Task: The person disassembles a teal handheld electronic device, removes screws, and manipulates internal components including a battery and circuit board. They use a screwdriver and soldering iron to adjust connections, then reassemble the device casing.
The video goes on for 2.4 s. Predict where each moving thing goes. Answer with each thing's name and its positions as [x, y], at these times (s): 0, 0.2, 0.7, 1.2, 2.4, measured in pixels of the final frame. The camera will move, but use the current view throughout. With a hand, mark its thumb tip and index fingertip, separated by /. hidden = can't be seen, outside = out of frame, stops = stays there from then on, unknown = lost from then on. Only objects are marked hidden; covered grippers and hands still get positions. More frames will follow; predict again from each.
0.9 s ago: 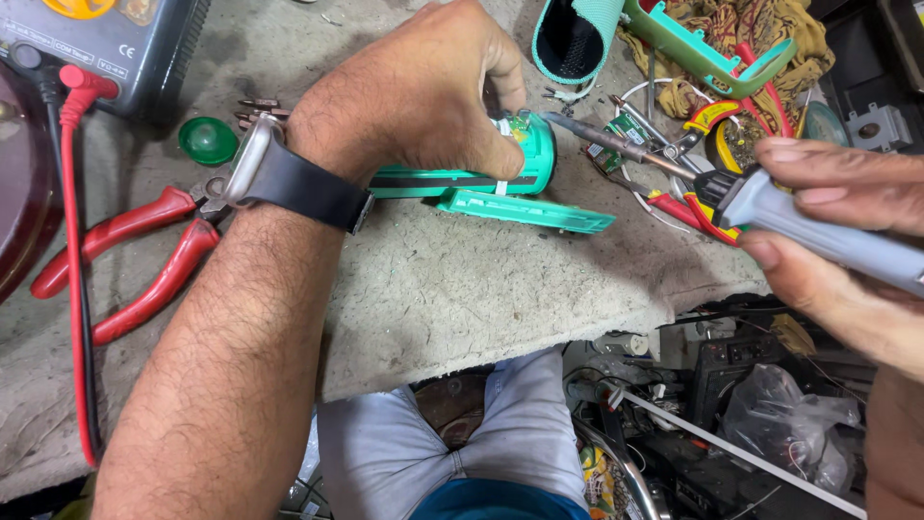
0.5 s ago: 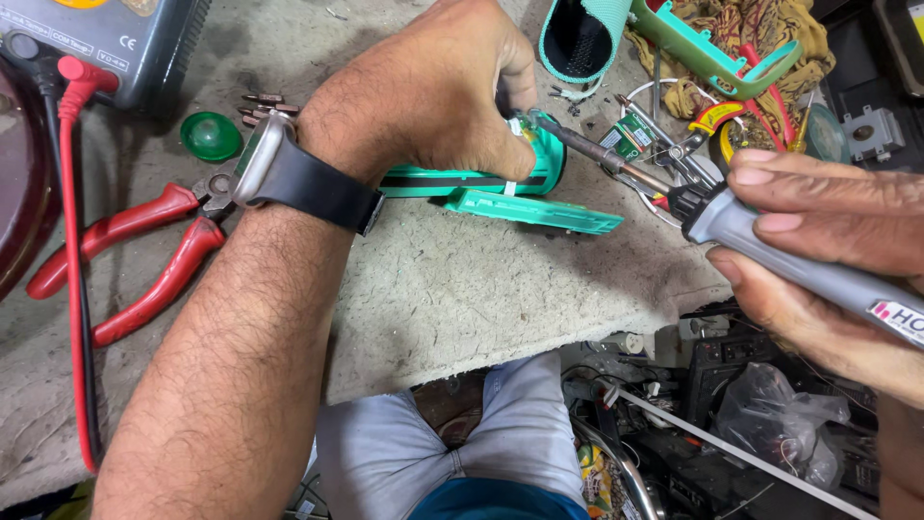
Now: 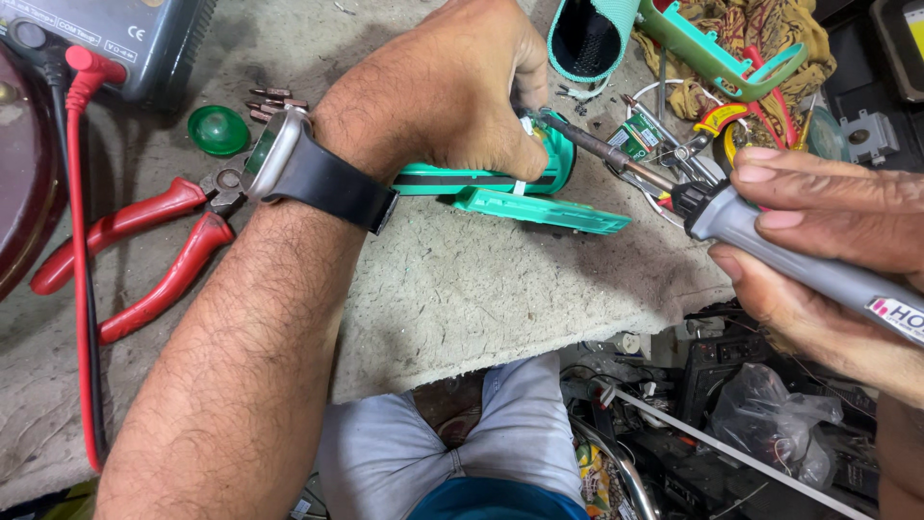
gray soldering iron: [735, 221] [733, 222] [778, 248] [727, 241] [704, 249]
right hand: [721, 252]/[768, 207] [724, 257]/[768, 209] [755, 276]/[828, 227] [724, 288]/[761, 225] [710, 284]/[750, 244]

